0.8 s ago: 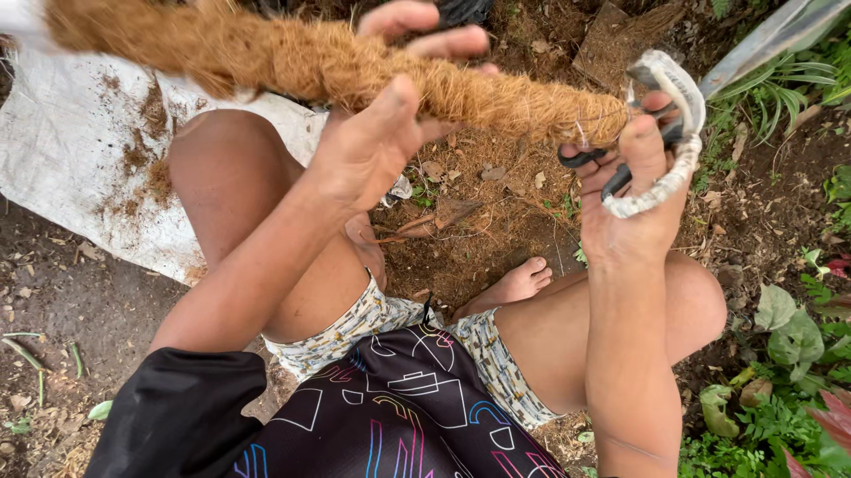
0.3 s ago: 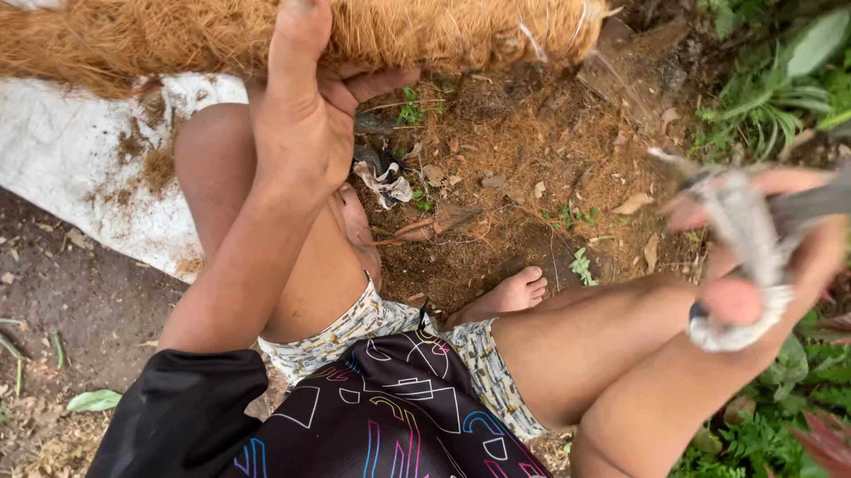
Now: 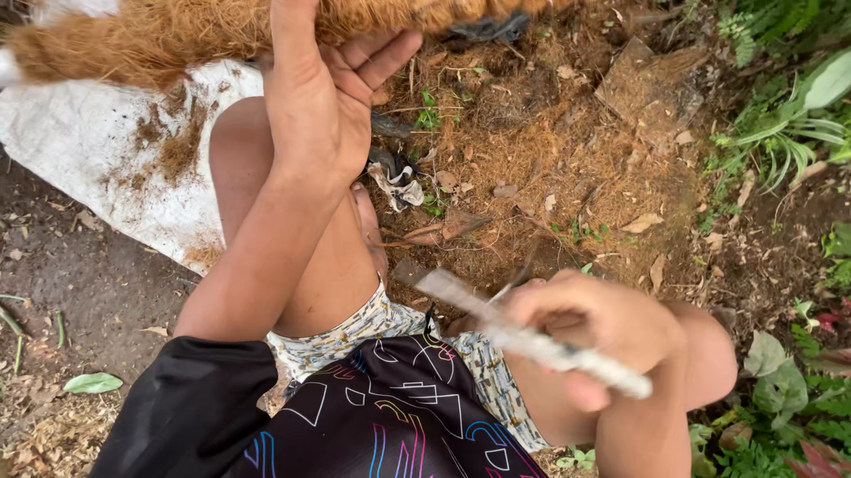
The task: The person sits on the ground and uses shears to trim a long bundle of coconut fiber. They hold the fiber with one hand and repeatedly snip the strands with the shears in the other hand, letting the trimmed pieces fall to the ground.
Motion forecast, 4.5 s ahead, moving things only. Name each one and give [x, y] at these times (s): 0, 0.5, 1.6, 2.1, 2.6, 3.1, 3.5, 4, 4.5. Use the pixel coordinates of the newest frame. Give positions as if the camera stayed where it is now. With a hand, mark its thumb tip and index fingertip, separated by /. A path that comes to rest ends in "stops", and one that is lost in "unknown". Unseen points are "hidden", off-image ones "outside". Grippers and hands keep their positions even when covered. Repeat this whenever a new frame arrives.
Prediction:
coconut fiber wrapped pole: [266, 21] [316, 30] [321, 40] [324, 43] [339, 56] [341, 65] [330, 56] [343, 36] [352, 41]
metal shears with cloth-wrapped handle: [512, 332] [582, 212] [585, 181] [597, 177] [616, 166] [612, 155] [603, 173] [584, 193] [596, 163]
left hand: outside [331, 11]/outside [347, 26]/[399, 2] [355, 26]/[407, 10] [376, 43]/[406, 13] [390, 52]/[396, 46] [360, 42]/[396, 15] [324, 14]/[390, 7] [359, 24]/[416, 9]
right hand: [578, 412]/[511, 334] [584, 265]/[542, 246] [581, 233]/[550, 224] [649, 259]/[561, 227] [700, 265]/[564, 211] [689, 258]/[572, 222] [690, 269]/[558, 209] [590, 228]/[542, 222] [638, 231]/[557, 216]

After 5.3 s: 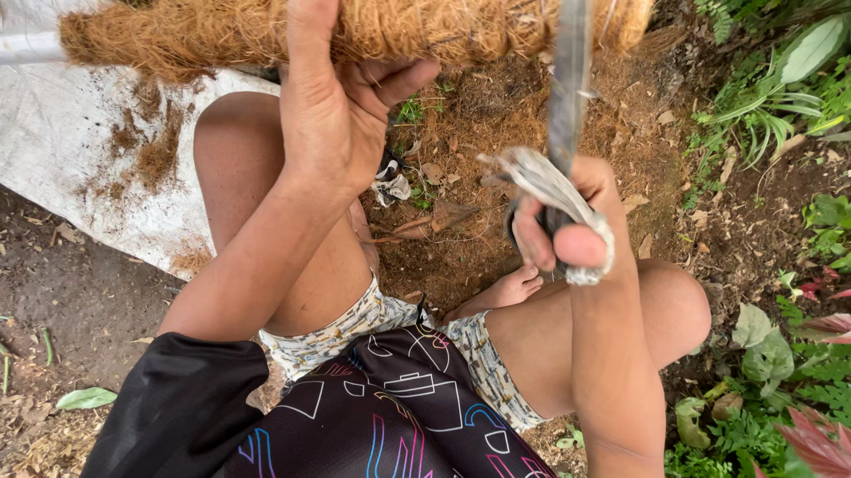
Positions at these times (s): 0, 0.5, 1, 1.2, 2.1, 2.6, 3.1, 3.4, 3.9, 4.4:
coconut fiber wrapped pole: [319, 29] [283, 31] [281, 52] [302, 88] [347, 162] [354, 194] [338, 143] [326, 74] [276, 72] [282, 69]
metal shears with cloth-wrapped handle: [561, 153] [576, 190] [644, 168] [630, 145] [642, 128] [608, 127] [650, 124] [649, 143] [635, 230] [479, 316]
left hand: [311, 7]/outside [310, 12]/outside [350, 37]/[338, 19] [399, 72]/[363, 39] [456, 150]/[434, 108] [442, 205]/[454, 167] [454, 175]/[446, 146] [443, 96]/[460, 59] [412, 72]/[400, 32] [412, 67]/[398, 27]
right hand: [556, 191]/[529, 201] [571, 277]/[553, 189] [559, 226]/[617, 162] [544, 187]/[637, 146] [577, 155]/[636, 138] [552, 163]/[611, 137] [589, 162]/[619, 121] [571, 159]/[623, 140] [596, 328]/[596, 241] [521, 354]/[499, 308]

